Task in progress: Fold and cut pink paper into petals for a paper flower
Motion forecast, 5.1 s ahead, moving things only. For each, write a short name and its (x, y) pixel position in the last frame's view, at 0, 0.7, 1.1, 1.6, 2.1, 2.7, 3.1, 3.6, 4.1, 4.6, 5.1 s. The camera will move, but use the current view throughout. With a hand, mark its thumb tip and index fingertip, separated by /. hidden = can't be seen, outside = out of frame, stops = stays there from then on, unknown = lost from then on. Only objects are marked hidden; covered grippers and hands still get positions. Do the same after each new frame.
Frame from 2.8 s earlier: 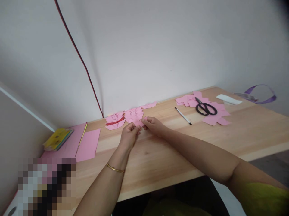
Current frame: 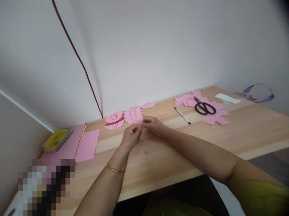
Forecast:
left hand: (143, 128)/(140, 133) (143, 129)/(141, 133) (143, 129)/(140, 134) (144, 130)/(140, 135) (139, 124)/(137, 131) (141, 126)/(138, 132) (140, 126)/(137, 129) (138, 124)/(138, 128) (142, 126)/(141, 131) stops
right hand: (140, 124)/(142, 126) (140, 128)/(141, 127) (141, 124)/(143, 128) (143, 116)/(143, 127) (141, 121)/(141, 123) (140, 125)/(143, 128) (140, 125)/(142, 128) (140, 126)/(143, 129) (141, 123)/(144, 126) (142, 117)/(145, 125) (140, 123)/(144, 128)

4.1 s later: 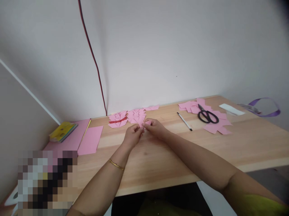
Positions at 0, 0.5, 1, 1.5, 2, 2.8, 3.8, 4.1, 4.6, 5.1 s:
left hand: (145, 127)/(142, 132) (143, 127)/(140, 130) (145, 128)/(141, 131) (142, 126)/(139, 131) (138, 122)/(138, 126) (144, 127)/(141, 130) (142, 126)/(142, 126) (141, 125)/(142, 125) (139, 125)/(136, 123) (143, 126)/(140, 129)

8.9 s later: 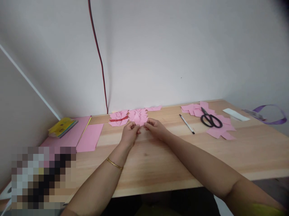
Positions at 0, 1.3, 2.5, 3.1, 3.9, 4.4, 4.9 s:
right hand: (145, 124)/(147, 128) (145, 127)/(144, 128) (145, 126)/(145, 127) (145, 126)/(148, 127) (145, 122)/(147, 118) (146, 122)/(145, 119) (144, 127)/(144, 120)

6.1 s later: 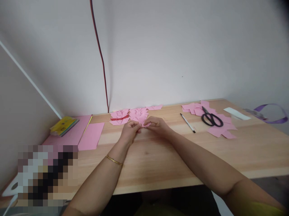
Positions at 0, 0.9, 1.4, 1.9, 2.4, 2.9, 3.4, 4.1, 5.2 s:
small pink paper petal: (143, 123) (144, 121) (144, 120) (143, 121) (143, 121) (144, 122) (144, 119) (146, 127) (145, 130)
right hand: (145, 126)/(144, 126) (147, 124)/(148, 123) (146, 124)/(147, 124) (146, 124)/(147, 124) (146, 125)/(147, 124) (147, 121)/(147, 120) (146, 125)/(145, 123) (146, 124)/(147, 123) (144, 127)/(143, 125)

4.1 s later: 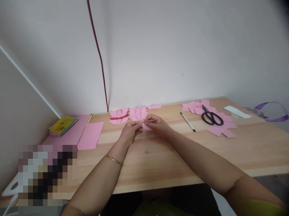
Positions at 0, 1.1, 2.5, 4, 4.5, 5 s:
left hand: (143, 124)/(142, 125) (143, 125)/(140, 126) (142, 123)/(143, 125) (146, 127)/(145, 129) (147, 130)/(144, 132) (144, 129)/(140, 132)
right hand: (146, 123)/(146, 122) (144, 126)/(143, 124) (146, 127)/(146, 125) (146, 124)/(147, 128) stops

